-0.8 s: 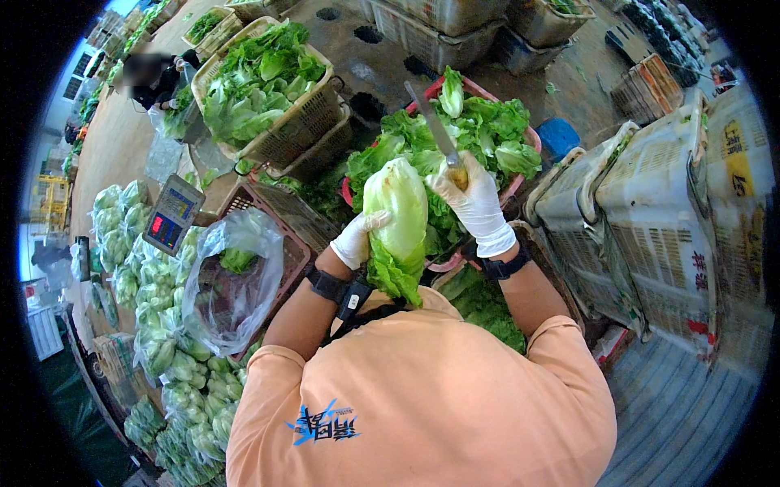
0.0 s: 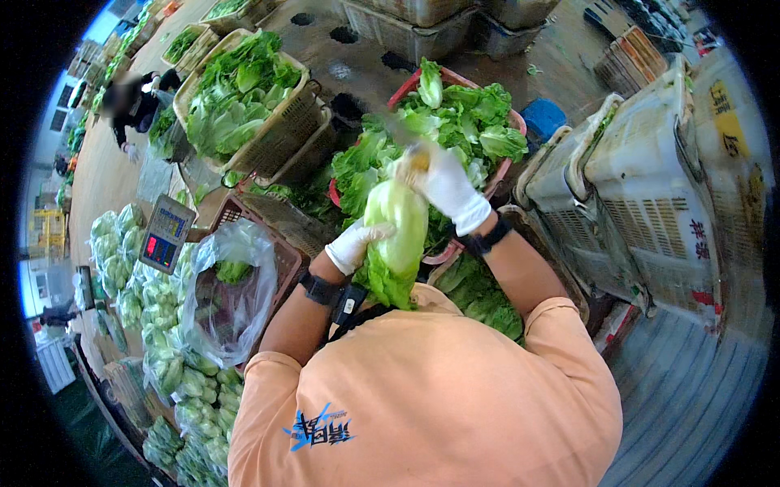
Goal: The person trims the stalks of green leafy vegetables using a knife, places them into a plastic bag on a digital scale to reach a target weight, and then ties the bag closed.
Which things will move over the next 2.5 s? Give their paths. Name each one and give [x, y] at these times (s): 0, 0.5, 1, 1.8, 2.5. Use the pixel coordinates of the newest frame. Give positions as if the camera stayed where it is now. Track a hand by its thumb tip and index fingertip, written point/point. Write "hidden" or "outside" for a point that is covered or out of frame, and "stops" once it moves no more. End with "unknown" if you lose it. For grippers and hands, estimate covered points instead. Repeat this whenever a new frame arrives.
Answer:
pale green lettuce head: [395, 237] [364, 206] [209, 281] [244, 268] hidden
knife with yellowish handle: [402, 138] [606, 182] [465, 188] [419, 266] [455, 282]
left hand: [390, 230]/[405, 214] [323, 178]/[353, 170] [211, 287]/[204, 267] [238, 293]/[237, 287] [441, 280]/[439, 286]
right hand: [400, 167]/[407, 151] [597, 203]/[605, 197] [469, 203]/[469, 188] [409, 277]/[410, 276] [441, 287]/[438, 288]

